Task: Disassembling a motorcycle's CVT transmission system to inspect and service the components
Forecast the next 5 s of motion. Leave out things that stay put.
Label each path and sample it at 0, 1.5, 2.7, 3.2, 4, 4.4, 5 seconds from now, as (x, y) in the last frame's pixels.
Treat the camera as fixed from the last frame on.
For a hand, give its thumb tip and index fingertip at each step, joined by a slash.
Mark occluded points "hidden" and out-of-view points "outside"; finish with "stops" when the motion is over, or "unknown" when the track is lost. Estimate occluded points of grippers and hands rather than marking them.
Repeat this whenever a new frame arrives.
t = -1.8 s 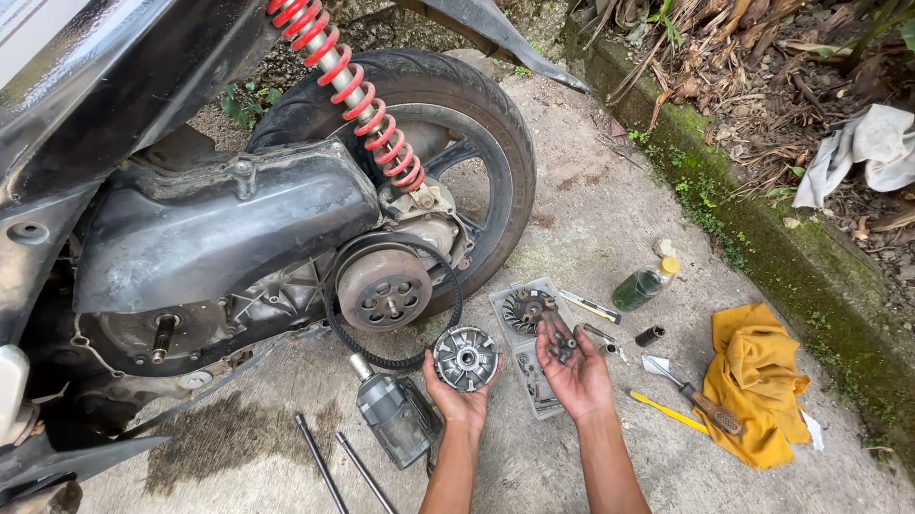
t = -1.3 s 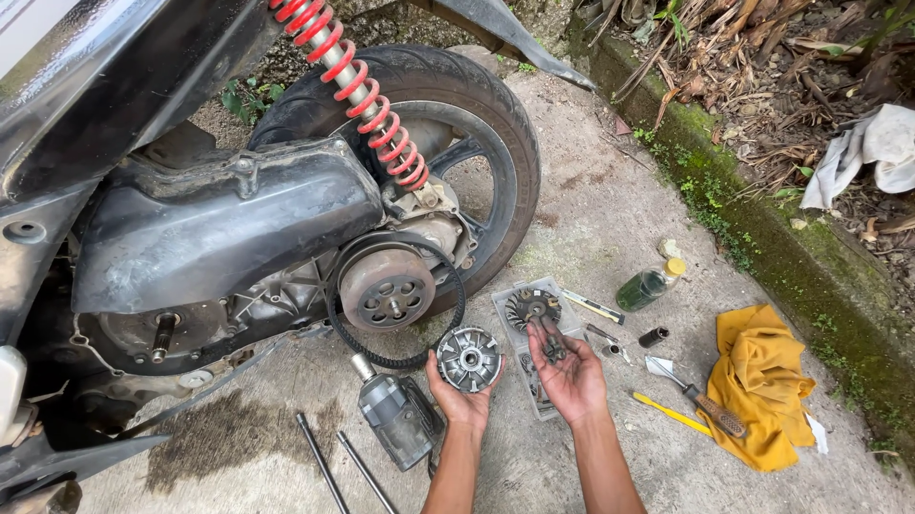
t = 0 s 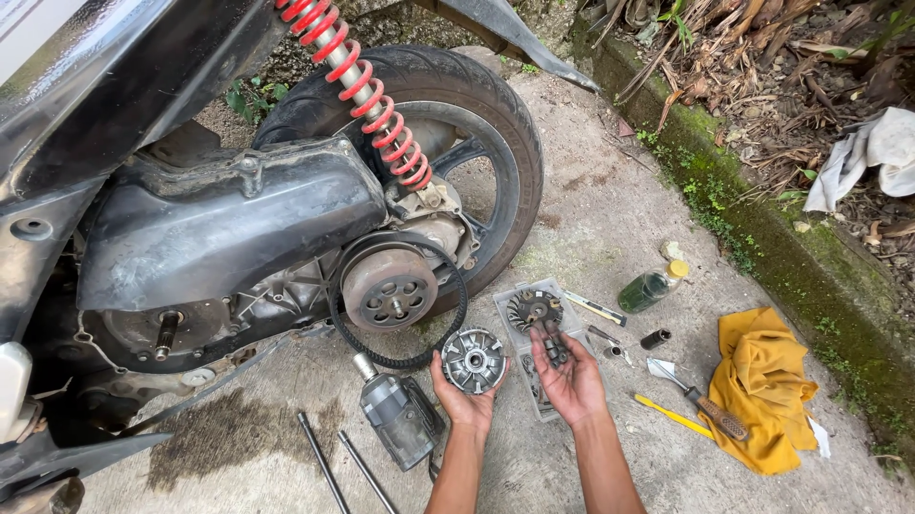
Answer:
silver variator pulley: (473, 361) (451, 361) (447, 363) (446, 363) (449, 365) (450, 367) (462, 366)
bunch of small roller weights: (555, 348) hidden (494, 367) stops
left hand: (434, 356)/(460, 340) (412, 365)/(432, 346) (409, 370)/(430, 348) (410, 370)/(431, 349) (412, 371)/(430, 352) (412, 373)/(431, 352) (422, 366)/(446, 347)
right hand: (567, 337)/(550, 326) (489, 372)/(485, 362) (482, 417)/(486, 401) (496, 386)/(503, 373) (497, 385)/(499, 368) (496, 382)/(502, 370) (504, 341)/(505, 351)

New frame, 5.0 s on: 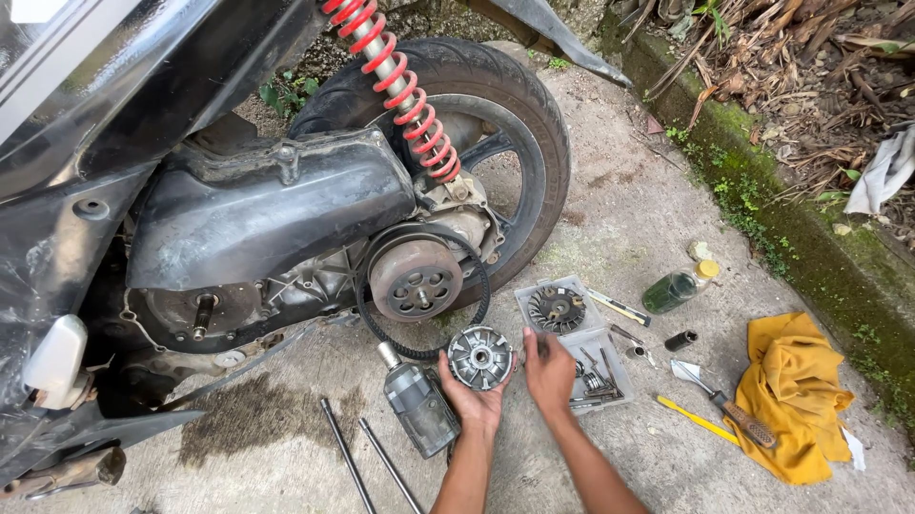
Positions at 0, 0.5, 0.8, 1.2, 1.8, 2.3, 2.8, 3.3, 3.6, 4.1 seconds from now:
silver variator pulley: (480, 357) (515, 351) (518, 349) (520, 350) (519, 348) (523, 336) (508, 330) (511, 324) (543, 325) (553, 324)
left hand: (442, 355)/(465, 338) (482, 322)/(508, 331) (487, 321)/(503, 333) (490, 319)/(504, 329) (497, 316)/(507, 328) (487, 326)/(516, 316) (472, 313)/(495, 312) (479, 298)/(505, 299) (509, 304)/(540, 301) (531, 315)/(552, 307)
right hand: (524, 334)/(524, 344) (532, 321)/(533, 333) (521, 331)/(529, 326) (514, 359)/(521, 337) (513, 356)/(523, 334) (518, 509)/(500, 498) unknown

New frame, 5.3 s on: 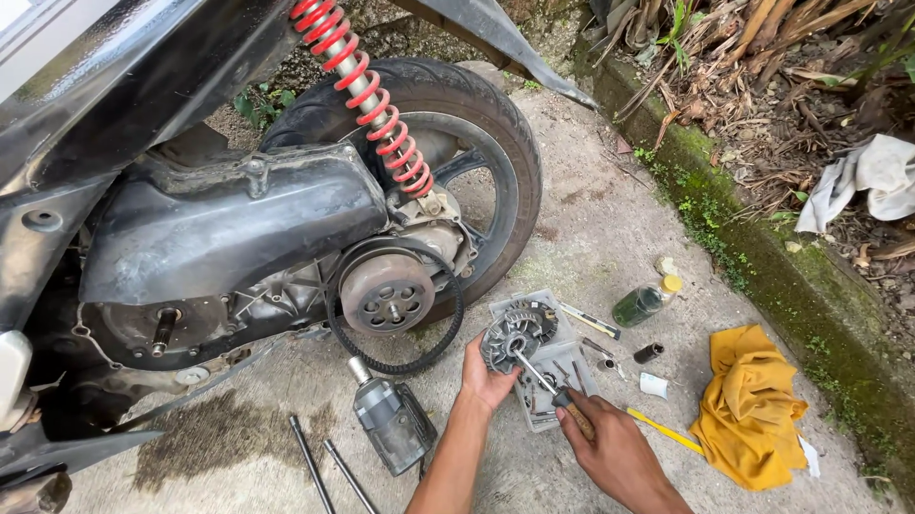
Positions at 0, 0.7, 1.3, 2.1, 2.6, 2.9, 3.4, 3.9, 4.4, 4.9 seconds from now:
silver variator pulley: (509, 344) (510, 340) (513, 348) (552, 369) (519, 344) (523, 347) (514, 338) (495, 339) (498, 333) (501, 364)
wooden-handled screwdriver: (566, 403) (571, 399) (568, 407) (577, 398) (644, 400) (679, 407) (686, 420) stops
metal variator bushing: hidden hidden hidden (544, 220) (544, 220) (544, 220) (544, 220) (560, 210) (568, 243) (567, 283)
left hand: (492, 331)/(505, 326) (497, 325)/(510, 314) (500, 332)/(511, 326) (529, 344)/(546, 350) (483, 331)/(514, 330) (491, 328)/(517, 327) (487, 326)/(503, 321) (467, 328)/(483, 323) (487, 306)/(472, 332) (474, 344)/(490, 349)
right hand: (562, 417)/(571, 398) (565, 412)/(573, 396) (562, 418)/(571, 405) (566, 398)/(571, 402) (643, 409)/(638, 397) (673, 408)/(677, 393) (574, 265)/(570, 255) (559, 219)/(554, 213) (563, 240)/(563, 256) (565, 292)/(565, 283)

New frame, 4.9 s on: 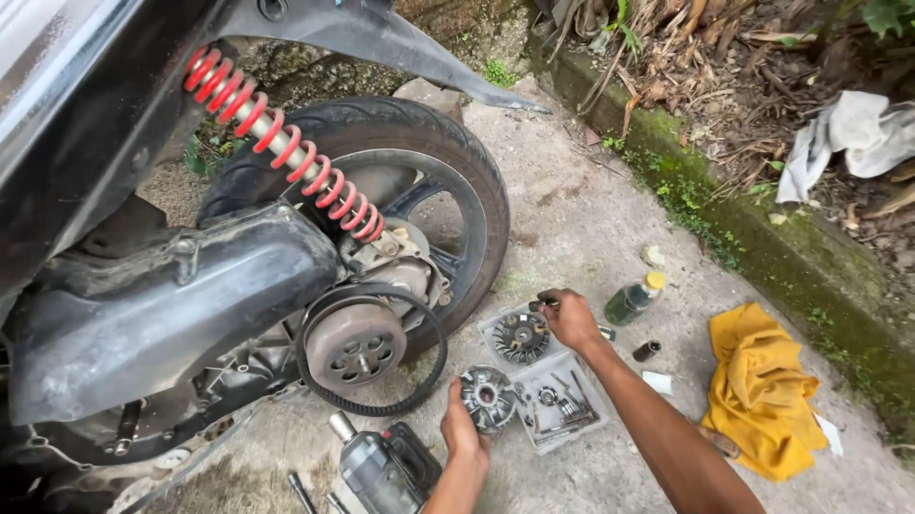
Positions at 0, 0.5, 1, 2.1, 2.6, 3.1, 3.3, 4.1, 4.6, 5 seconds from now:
silver variator pulley: (486, 398) (493, 390) (532, 383) (533, 393) (547, 399) (531, 409) stops
metal variator bushing: (540, 304) (551, 379) (564, 370) (575, 369) hidden hidden hidden hidden hidden hidden
cordless impact wrench: (385, 470) (385, 470) (385, 470) (385, 470) (385, 470) (386, 473) (385, 479) outside outside outside
black toothed drive belt: (372, 350) (372, 350) (372, 350) (372, 350) (372, 350) (372, 350) (372, 350) (372, 350) (372, 350) (348, 356)
left hand: (454, 382)/(474, 383) (464, 375)/(481, 373) (510, 367)/(525, 370) (513, 379)/(515, 381) (496, 403)/(490, 388) (419, 456)/(360, 458) (361, 491)/(302, 492) outside outside outside
right hand: (543, 310)/(542, 300) (556, 377)/(549, 368) (539, 378)/(549, 359) (564, 370)/(563, 359) (557, 387)/(558, 370) (493, 396)/(484, 384) (432, 479)/(403, 456) outside (338, 414)/(342, 412) (375, 344)/(385, 319)

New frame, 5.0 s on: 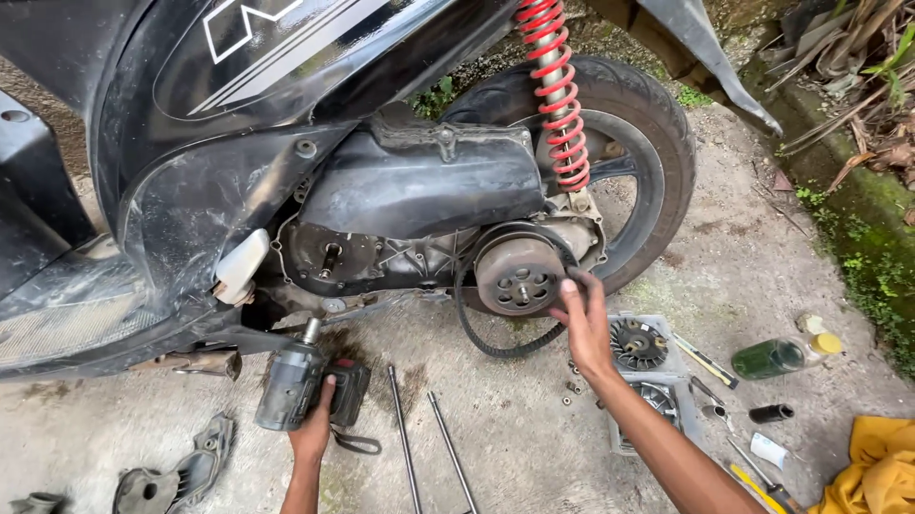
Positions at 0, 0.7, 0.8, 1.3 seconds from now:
cordless impact wrench: (305, 385) (325, 400) stops
black toothed drive belt: (516, 290) (532, 293) stops
left hand: (332, 383)/(314, 376) (479, 303)/(462, 286) (501, 269)/(486, 256) (509, 281)/(492, 266)
right hand: (566, 286)/(569, 271) (545, 275)/(564, 250) (548, 271)/(567, 249) (553, 276)/(569, 251)

